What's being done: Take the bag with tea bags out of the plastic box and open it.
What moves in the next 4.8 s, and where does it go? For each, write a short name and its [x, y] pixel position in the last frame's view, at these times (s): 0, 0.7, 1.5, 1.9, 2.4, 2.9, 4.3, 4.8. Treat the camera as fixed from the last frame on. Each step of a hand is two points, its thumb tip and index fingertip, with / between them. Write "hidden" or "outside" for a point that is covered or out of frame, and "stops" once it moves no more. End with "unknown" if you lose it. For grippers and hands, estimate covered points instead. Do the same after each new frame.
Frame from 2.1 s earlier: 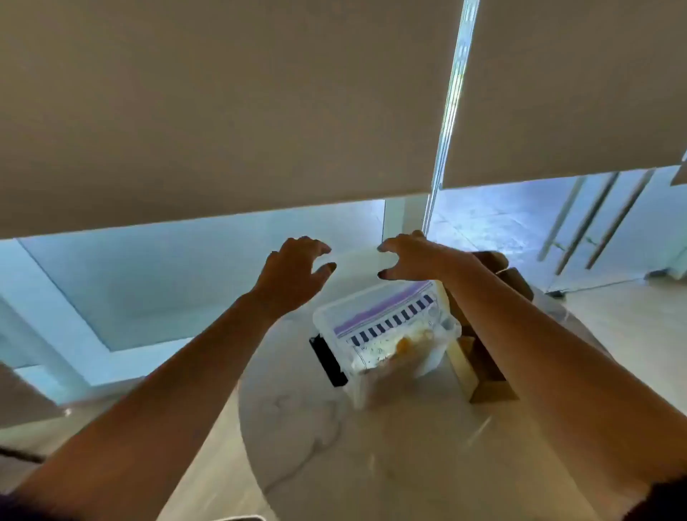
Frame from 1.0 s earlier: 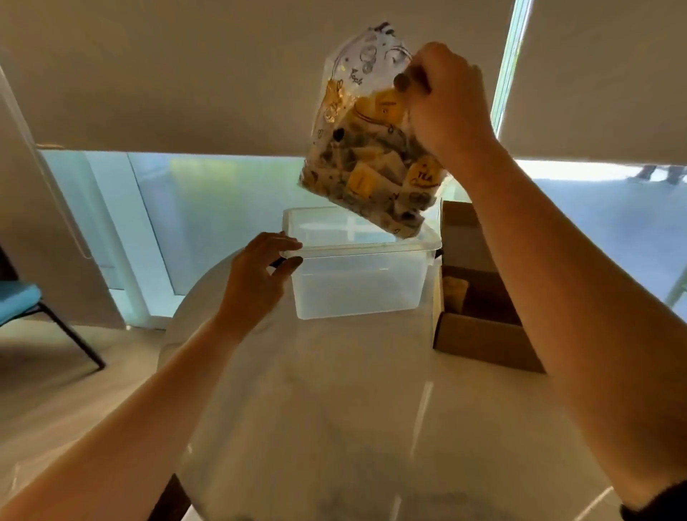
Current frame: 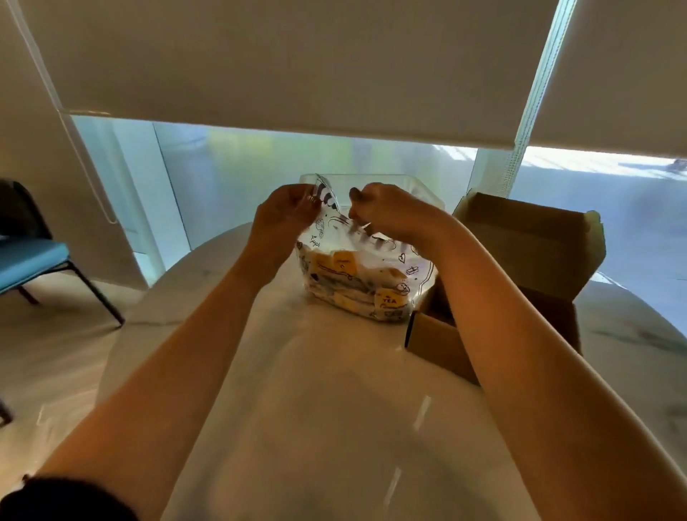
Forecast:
printed zip bag of tea bags: [363, 263] [335, 299] [339, 389] [329, 363] [321, 359] [338, 378] [354, 389] [338, 332]
left hand: [315, 199]/[317, 194] [297, 217]/[287, 252] [305, 314]/[326, 323] [313, 324]/[331, 333] [300, 328]/[310, 348] [322, 361]/[322, 384] [258, 290]/[286, 344] [285, 286]/[287, 267]
right hand: [344, 192]/[346, 213] [312, 231]/[305, 229] [321, 315]/[330, 334] [333, 316]/[336, 323] [340, 304]/[342, 312] [378, 324]/[375, 334] [427, 300]/[431, 327] [359, 297]/[361, 301]

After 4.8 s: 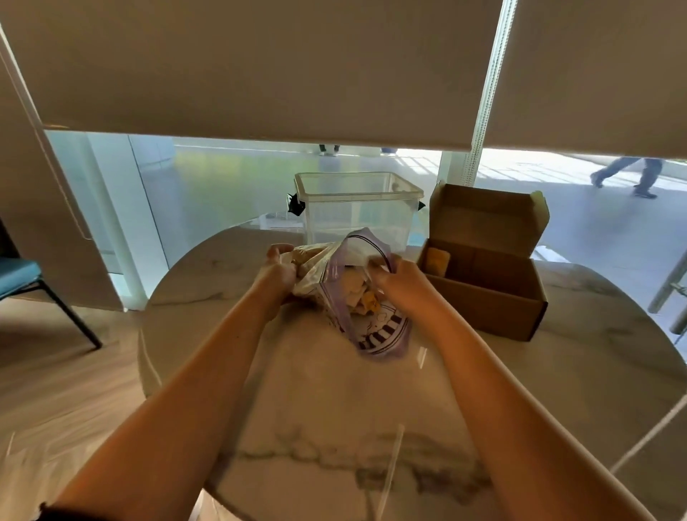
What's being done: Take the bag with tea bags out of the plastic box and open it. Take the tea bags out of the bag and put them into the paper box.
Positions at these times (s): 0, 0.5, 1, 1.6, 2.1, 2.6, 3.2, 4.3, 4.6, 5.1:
brown cardboard box: [484, 269] [484, 269] [486, 273] [488, 294] stops
tea bag with yellow tag: hidden hidden hidden hidden hidden [324, 287] [443, 252] hidden hidden hidden
left hand: [294, 262]/[294, 247] [325, 243]/[311, 233] [310, 280]/[326, 251] [292, 281]/[318, 242] [305, 278]/[321, 245] [301, 280]/[321, 244] [295, 282]/[325, 242] [296, 286]/[324, 243] [300, 283]/[326, 240] [306, 276]/[326, 242]
right hand: [364, 259]/[364, 265] [381, 246]/[379, 249] [437, 284]/[435, 270] [399, 279]/[377, 267] [323, 296]/[313, 282] [335, 276]/[326, 274] [456, 246]/[445, 237] [448, 273]/[451, 273] [422, 249]/[427, 249] [338, 281]/[338, 273]

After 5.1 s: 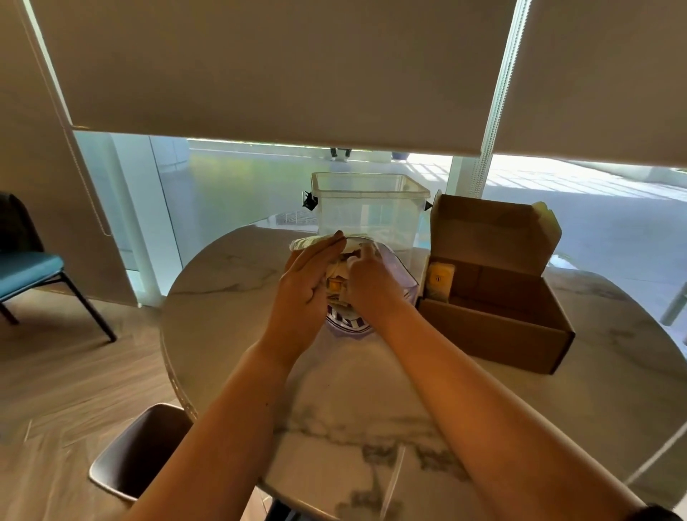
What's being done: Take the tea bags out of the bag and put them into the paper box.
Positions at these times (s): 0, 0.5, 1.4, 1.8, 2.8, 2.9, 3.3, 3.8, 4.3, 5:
printed zip bag of tea bags: [349, 283] [352, 289] [347, 275] [347, 275] [347, 275] [347, 275] [376, 283] [366, 281] [358, 285] [360, 279]
tea bag with yellow tag: hidden [354, 278] [460, 283] [446, 294] hidden hidden hidden hidden hidden hidden
tea bag with yellow tag: hidden hidden hidden hidden hidden hidden hidden hidden [357, 284] [412, 256]
left hand: [320, 268]/[340, 236] [336, 271]/[341, 250] [420, 314]/[437, 297] [436, 310]/[446, 304] [431, 313]/[447, 306] [431, 314]/[448, 303] [353, 260]/[362, 242] [338, 249]/[343, 238] [343, 257]/[354, 249] [386, 267]/[395, 257]
right hand: [349, 276]/[349, 269] [367, 260]/[357, 261] [469, 276]/[467, 267] [443, 283]/[442, 283] [445, 288]/[451, 286] [448, 290]/[454, 285] [433, 236]/[434, 232] [351, 298]/[346, 294] [362, 277]/[355, 263] [423, 260]/[422, 248]

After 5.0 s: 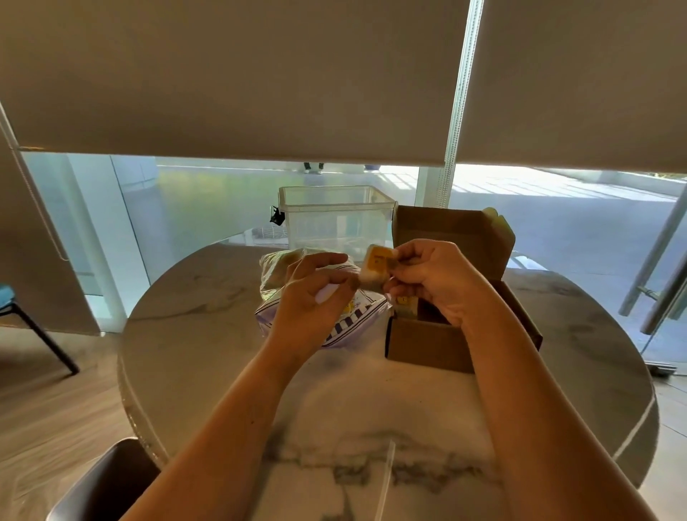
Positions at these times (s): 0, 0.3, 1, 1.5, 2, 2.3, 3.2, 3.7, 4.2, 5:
printed zip bag of tea bags: [317, 295] [317, 295] [317, 295] [311, 299] [316, 301] [315, 302] [332, 300] [331, 301] [330, 303] [319, 302]
tea bag with yellow tag: [376, 267] [423, 283] [409, 290] hidden hidden hidden hidden hidden hidden hidden
tea bag with yellow tag: hidden hidden hidden hidden hidden [323, 300] [422, 303] [405, 294] hidden hidden
left hand: [350, 279]/[358, 270] [356, 291]/[365, 281] [321, 292]/[352, 275] [313, 283]/[336, 270] [302, 281]/[326, 269] [300, 283]/[329, 267] [304, 286]/[336, 263] [304, 285]/[334, 262] [305, 285]/[333, 260] [329, 280]/[339, 273]
right hand: [387, 271]/[386, 259] [436, 284]/[431, 276] [413, 298]/[420, 296] [331, 303]/[324, 300] [326, 300]/[328, 290] [331, 295]/[327, 294] [424, 299]/[422, 297] [411, 296]/[409, 295] [375, 267]/[385, 263] [335, 304]/[328, 296]

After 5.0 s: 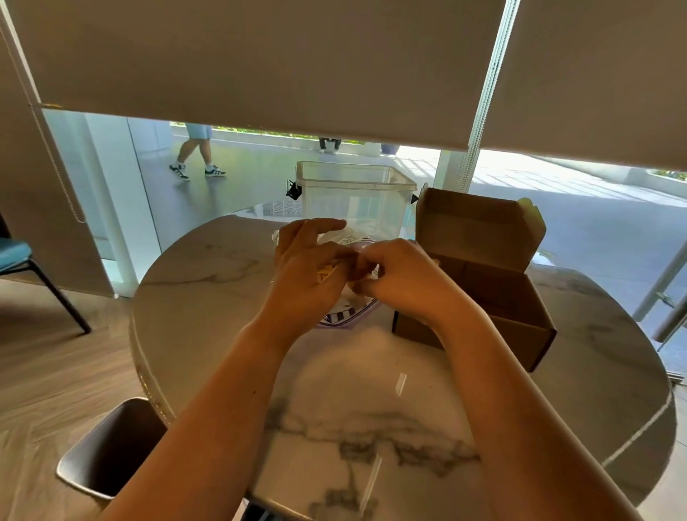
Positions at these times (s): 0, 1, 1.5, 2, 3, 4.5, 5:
printed zip bag of tea bags: [338, 285] [338, 285] [338, 285] [337, 277] [335, 280] [354, 276] [340, 280]
tea bag with yellow tag: [354, 281] [437, 278] [425, 276] hidden hidden hidden hidden
tea bag with yellow tag: hidden hidden hidden hidden [331, 272] [422, 281] hidden
left hand: [347, 257]/[357, 251] [379, 273]/[386, 267] [347, 276]/[377, 262] [311, 247]/[335, 234] [314, 246]/[336, 234] [322, 255]/[348, 239] [315, 253]/[345, 230]
right hand: [351, 282]/[345, 273] [442, 274]/[441, 270] [430, 284]/[433, 282] [362, 264]/[360, 256] [342, 260]/[332, 258] [429, 284]/[432, 284] [351, 266]/[358, 261]

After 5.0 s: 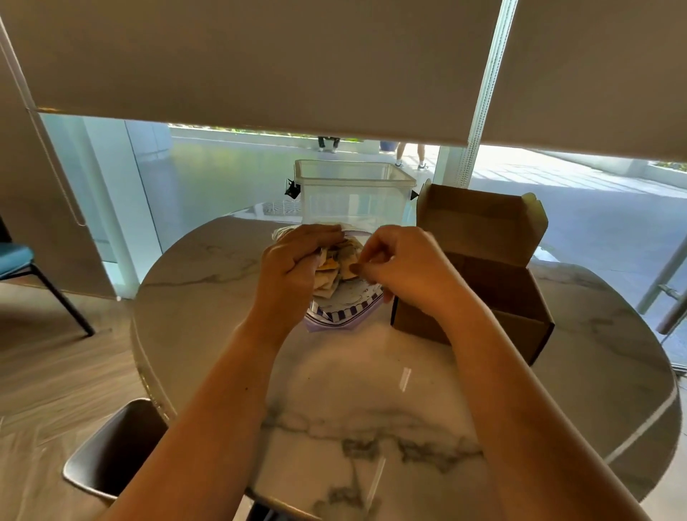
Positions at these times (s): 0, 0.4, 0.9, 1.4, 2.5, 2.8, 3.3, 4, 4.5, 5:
printed zip bag of tea bags: [339, 278] [341, 272] [335, 282] [330, 259] [330, 259] [330, 259] [330, 259] [330, 259] [337, 272] [341, 272]
tea bag with yellow tag: hidden hidden [335, 257] [370, 248] hidden hidden hidden hidden hidden hidden
tea bag with yellow tag: hidden hidden hidden [333, 271] [412, 294] [397, 265] [444, 277] [425, 282] stops
left hand: [314, 251]/[344, 228] [311, 251]/[337, 226] [320, 254]/[345, 228] [367, 251]/[358, 254] [412, 293]/[404, 302] [394, 262]/[390, 275] [402, 286]/[411, 276] [394, 281]/[404, 259] [328, 249]/[344, 228] [312, 249]/[332, 225]
right hand: [351, 264]/[357, 259] [313, 287]/[313, 299] [336, 263]/[332, 259] [373, 251]/[375, 236] [420, 286]/[416, 279] [406, 261]/[401, 252] [443, 279]/[444, 273] [424, 290]/[432, 280] [350, 306]/[330, 284] [351, 303]/[336, 302]

